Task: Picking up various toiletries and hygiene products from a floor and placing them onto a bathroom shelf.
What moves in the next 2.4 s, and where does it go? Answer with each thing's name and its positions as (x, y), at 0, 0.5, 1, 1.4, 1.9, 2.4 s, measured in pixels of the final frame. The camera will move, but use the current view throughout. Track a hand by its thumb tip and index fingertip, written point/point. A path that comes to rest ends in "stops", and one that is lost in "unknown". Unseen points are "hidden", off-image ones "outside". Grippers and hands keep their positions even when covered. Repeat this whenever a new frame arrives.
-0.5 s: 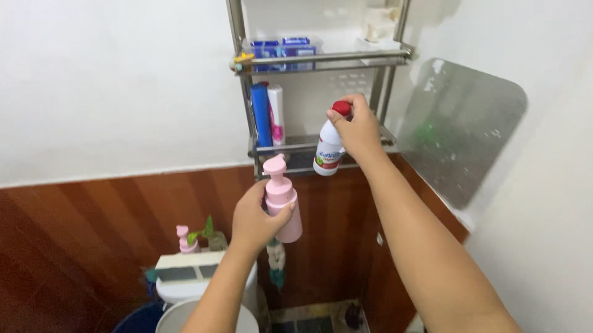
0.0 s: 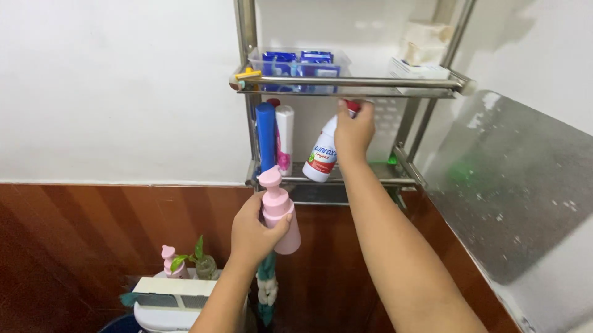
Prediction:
white bleach bottle with red cap: (327, 146) (318, 154) (304, 143) (302, 138) (298, 130) (298, 130)
pink pump bottle: (279, 215) (275, 208) (275, 200) (273, 199) (316, 169) (361, 124)
left hand: (289, 215)/(273, 192) (285, 212)/(267, 187) (284, 206)/(267, 180) (283, 204)/(266, 179) (334, 180)/(301, 148) (301, 131)/(293, 119)
right hand: (337, 101)/(349, 101) (311, 137)/(328, 115) (307, 162)/(314, 135) (304, 163)/(315, 133) (317, 205)/(318, 162) (354, 155)/(360, 112)

